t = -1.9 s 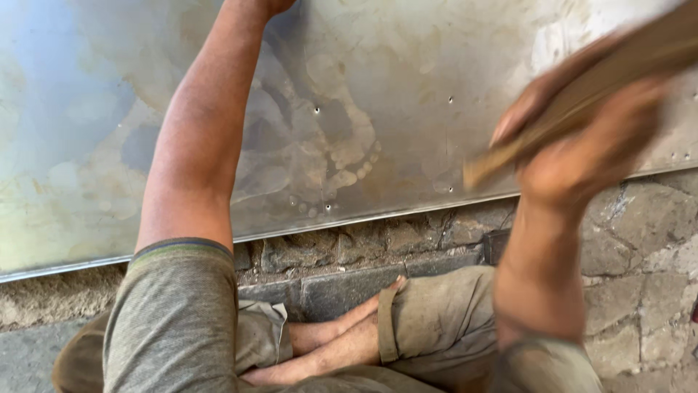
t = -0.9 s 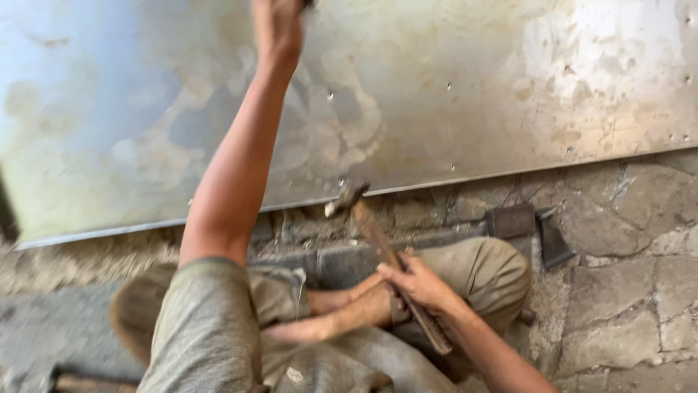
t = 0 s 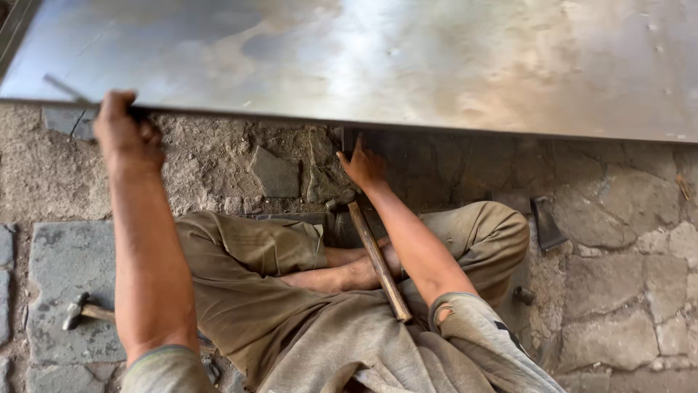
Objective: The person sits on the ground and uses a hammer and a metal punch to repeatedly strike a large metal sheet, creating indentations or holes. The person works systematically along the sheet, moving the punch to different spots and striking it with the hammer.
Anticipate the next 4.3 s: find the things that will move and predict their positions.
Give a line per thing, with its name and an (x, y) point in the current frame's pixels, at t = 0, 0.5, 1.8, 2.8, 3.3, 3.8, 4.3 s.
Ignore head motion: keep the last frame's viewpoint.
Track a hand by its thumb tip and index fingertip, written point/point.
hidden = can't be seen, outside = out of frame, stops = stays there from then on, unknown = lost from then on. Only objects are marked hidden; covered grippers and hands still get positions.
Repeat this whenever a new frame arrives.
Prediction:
ball-peen hammer with wooden handle: (373, 251) (373, 251) (373, 251) (386, 245) (433, 234) (444, 188) (455, 166)
large metal sheet: (382, 55) (491, 51) (448, 115) (434, 125) stops
thin metal punch: (74, 93) hidden (264, 153) (327, 117) (332, 124) (352, 124) (358, 134)
long dark metal bar: (348, 140) (337, 101) hidden hidden hidden hidden hidden
left hand: (131, 95)/(130, 106) (253, 28)/(254, 48) (278, 141)/(277, 155) (339, 111)/(330, 110) (338, 117)/(330, 114) (358, 135)/(352, 127) (362, 141)/(358, 134)
right hand: (331, 150)/(359, 126) (318, 142)/(344, 108) (450, 137)/(446, 136) (378, 256)/(385, 236) (419, 267)/(423, 256) (441, 226)/(440, 215) (446, 192)/(439, 189)

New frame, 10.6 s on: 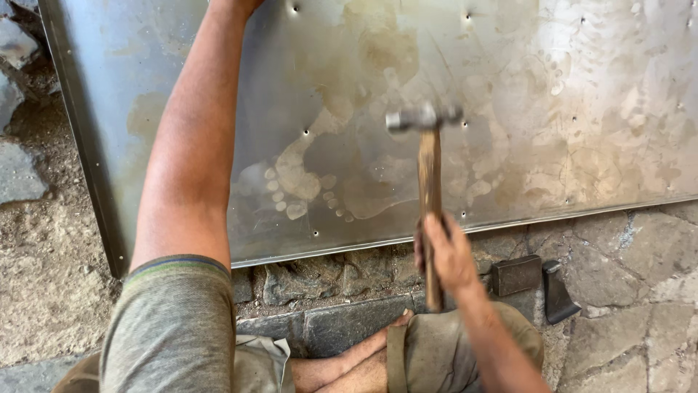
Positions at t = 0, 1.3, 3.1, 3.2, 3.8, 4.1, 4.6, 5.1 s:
ball-peen hammer with wooden handle: (430, 196) (461, 384) outside stops
large metal sheet: (409, 93) (409, 93) (371, 178) (348, 182) (436, 173) (426, 175) (350, 278) (350, 278)
long dark metal bar: hidden hidden hidden hidden (66, 231) (69, 245) hidden hidden
right hand: (433, 213)/(422, 223) (466, 385)/(469, 365) (402, 232)/(412, 232) (404, 232)/(409, 234) (410, 224)/(416, 217) (409, 222)/(418, 210) (582, 349)/(603, 349) (550, 355)/(551, 347)

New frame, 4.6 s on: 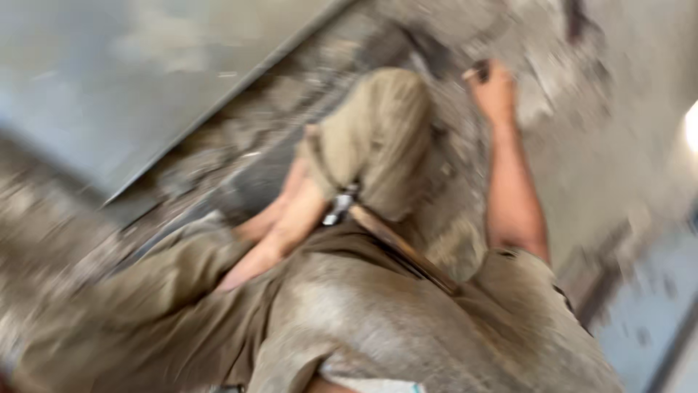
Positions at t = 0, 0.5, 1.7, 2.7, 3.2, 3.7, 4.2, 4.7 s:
ball-peen hammer with wooden handle: (393, 240) (393, 240) (393, 240) (393, 240) (393, 240) (393, 240) (393, 240) (410, 195)
large metal sheet: (142, 60) (142, 60) hidden outside (283, 16) (286, 32) (265, 98) (265, 98)
thin metal punch: hidden hidden hidden (175, 116) (179, 116) (174, 118) (105, 132) (152, 100)
small round metal block: hidden (445, 109) (12, 264) hidden hidden hidden hidden hidden
left hand: (179, 207)/(137, 202) (148, 177)/(91, 152) (46, 239)/outside (193, 125)/(169, 112) (195, 126)/(172, 113) (193, 120)/(168, 111) (141, 143)/(130, 125) (152, 92)/(134, 85)
right hand: (458, 73)/(474, 64) (444, 100)/(444, 94) unknown

